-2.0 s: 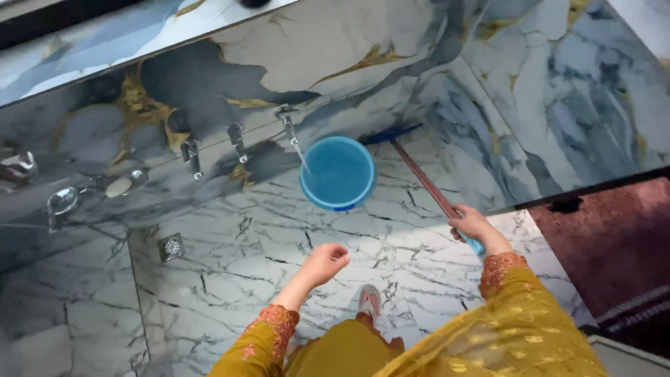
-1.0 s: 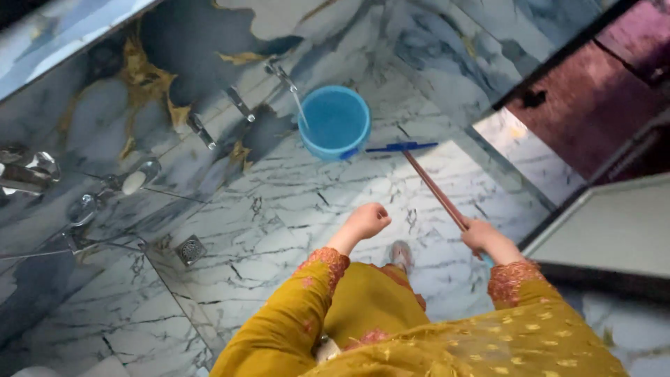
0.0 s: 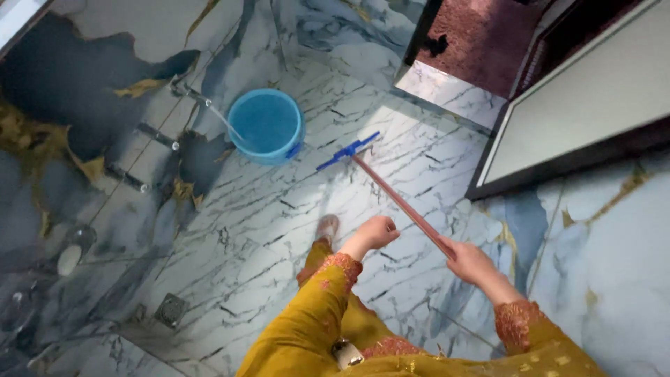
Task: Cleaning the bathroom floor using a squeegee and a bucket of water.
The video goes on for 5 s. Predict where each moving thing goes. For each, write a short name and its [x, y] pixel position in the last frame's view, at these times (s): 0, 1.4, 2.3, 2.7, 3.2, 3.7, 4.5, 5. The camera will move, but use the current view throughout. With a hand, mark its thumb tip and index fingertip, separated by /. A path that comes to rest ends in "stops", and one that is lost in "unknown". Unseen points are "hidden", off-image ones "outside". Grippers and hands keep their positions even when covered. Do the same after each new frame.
blue squeegee with reddish-brown handle: [398, 199] [436, 168] [452, 232] [489, 159] [482, 179] [441, 275] [379, 161] [352, 131]
left hand: [397, 235]/[393, 233] [372, 205]/[369, 205] [426, 240]/[422, 239] [400, 195]/[396, 197] [400, 208]/[395, 209] [418, 280]/[413, 277] [334, 226]/[331, 225] [302, 217]/[301, 217]
right hand: [451, 262]/[439, 234] [462, 218]/[463, 202] [455, 324]/[463, 296] [483, 215]/[493, 199] [478, 235]/[488, 220] [433, 362]/[446, 329] [376, 215]/[386, 201] [354, 182]/[358, 173]

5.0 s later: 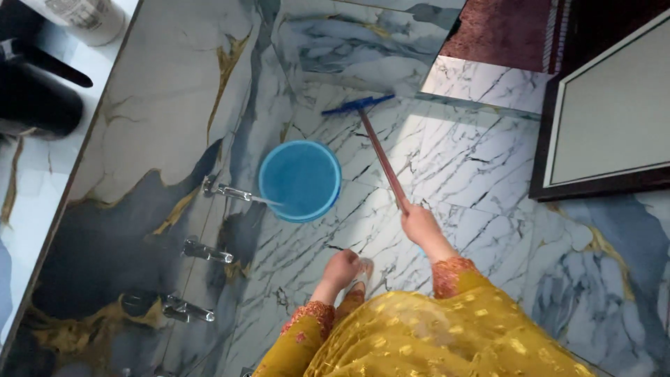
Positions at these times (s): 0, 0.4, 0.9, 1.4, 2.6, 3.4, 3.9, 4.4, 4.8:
blue squeegee with reddish-brown handle: [383, 159] [423, 252] [432, 359] [292, 312] [311, 241] [284, 293] [298, 282] [301, 280] [307, 293]
blue plastic bucket: [299, 181] [299, 181] [299, 181] [299, 181] [299, 200] [295, 209] [298, 224] [311, 221] [324, 211]
left hand: [360, 261]/[357, 260] [394, 297]/[390, 294] outside/[431, 345] [315, 302]/[309, 297] [313, 244]/[312, 247] [300, 264]/[299, 268] [298, 281]/[299, 280] [302, 282]/[302, 283] [305, 291]/[300, 282]
right hand: [402, 211]/[401, 199] [467, 320]/[459, 298] outside [368, 261]/[360, 256] [331, 228]/[330, 228] [305, 212]/[306, 214] [307, 224]/[311, 225] [316, 211]/[316, 210] [336, 200]/[333, 203]

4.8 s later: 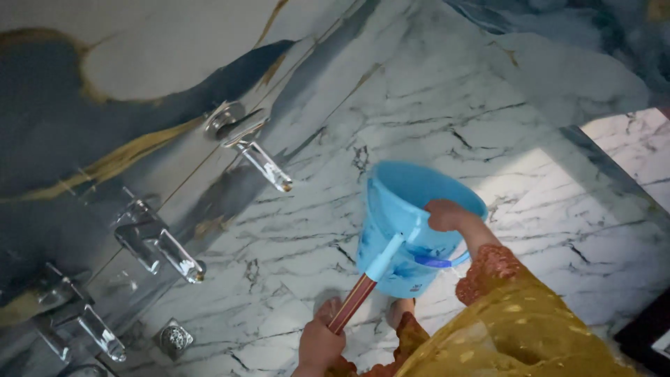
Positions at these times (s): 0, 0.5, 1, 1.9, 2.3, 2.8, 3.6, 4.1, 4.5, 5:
blue squeegee with reddish-brown handle: [339, 322] [380, 313] [423, 301] [314, 307] [300, 311] [368, 361] outside outside outside outside
blue plastic bucket: [416, 228] [453, 268] [471, 263] [358, 183] [354, 179] [477, 188] stops
left hand: [338, 317]/[336, 297] [393, 316]/[380, 321] [432, 299]/[429, 293] [365, 277]/[360, 280] [346, 282]/[344, 283] [450, 350]/[438, 343] outside outside outside outside
right hand: [435, 221]/[424, 218] [496, 303]/[491, 294] [505, 310]/[497, 297] [364, 240]/[362, 239] [369, 234]/[367, 233] [450, 325]/[447, 310] unknown

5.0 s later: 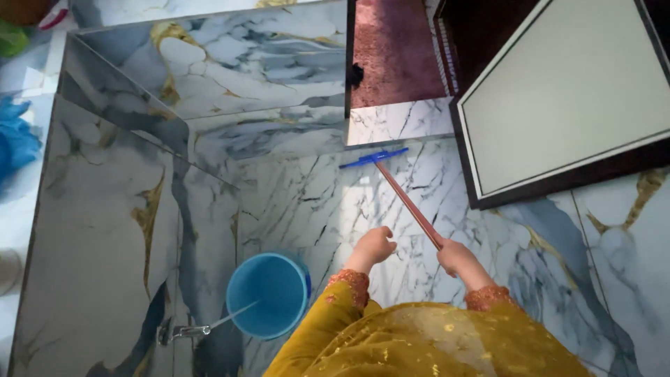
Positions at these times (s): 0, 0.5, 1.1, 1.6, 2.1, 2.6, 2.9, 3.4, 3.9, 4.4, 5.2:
blue squeegee with reddish-brown handle: [408, 204] [449, 282] [472, 291] [470, 186] [480, 218] [517, 345] [506, 376] [355, 261] [325, 253] [407, 303] [514, 361]
left hand: [395, 245]/[390, 236] [451, 305]/[450, 296] [458, 308]/[458, 303] [423, 256]/[426, 249] [450, 261]/[452, 254] [504, 354]/[506, 346] [500, 359]/[501, 352] [394, 299]/[389, 276] [358, 294]/[351, 267] [444, 343]/[441, 339] outside
right hand: [444, 254]/[433, 232] [499, 346]/[477, 319] [506, 361]/[502, 338] [490, 226]/[488, 213] [516, 273]/[506, 247] outside outside [399, 322]/[389, 304] [364, 301]/[349, 282] [466, 369]/[448, 347] outside

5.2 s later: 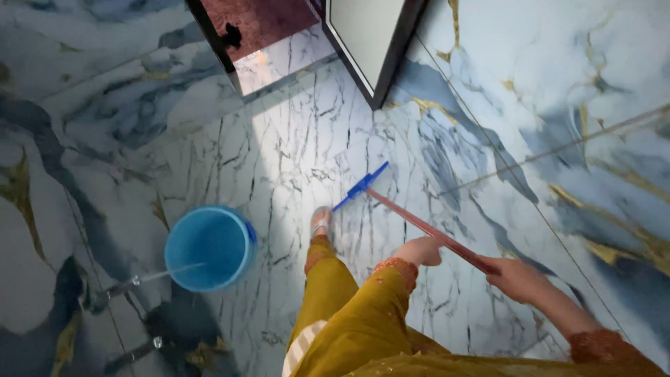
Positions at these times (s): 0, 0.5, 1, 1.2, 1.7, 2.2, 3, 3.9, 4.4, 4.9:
blue squeegee with reddish-brown handle: [424, 226] [357, 104] [380, 123] [399, 161] [453, 322] [393, 293] [203, 246] [433, 349] [420, 277] [343, 147]
left hand: [432, 257]/[442, 250] [345, 182]/[348, 174] [359, 186]/[364, 183] [373, 203]/[378, 197] [408, 319]/[409, 315] [363, 311]/[366, 308] [246, 278]/[238, 253] outside [437, 315]/[450, 314] [363, 187]/[366, 163]
right hand: [489, 280]/[473, 255] [392, 141]/[390, 127] [418, 161]/[415, 149] [442, 209]/[435, 194] outside outside/[441, 349] [244, 280]/[231, 264] outside [466, 356]/[463, 327] [367, 178]/[362, 167]

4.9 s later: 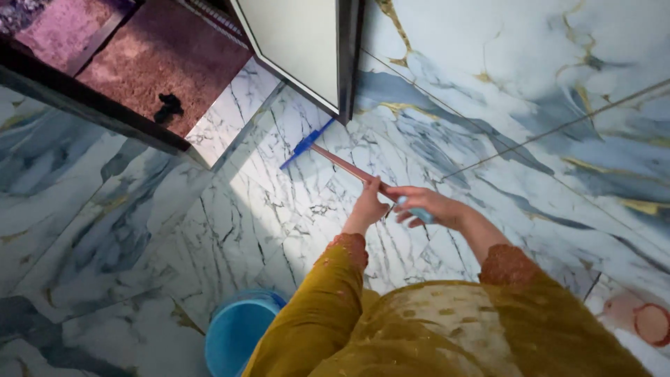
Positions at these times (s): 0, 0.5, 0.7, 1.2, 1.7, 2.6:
blue squeegee with reddish-brown handle: [356, 172] [376, 189] [410, 237] [444, 306] [295, 230] [392, 352]
left hand: [385, 202]/[380, 177] [399, 216]/[390, 194] [430, 258]/[424, 241] [449, 294]/[441, 280] [327, 236]/[311, 217] [418, 343]/[408, 336]
right hand: [401, 204]/[387, 190] [417, 240]/[412, 231] [460, 295]/[455, 289] [484, 358]/[477, 350] [333, 266]/[326, 263] outside

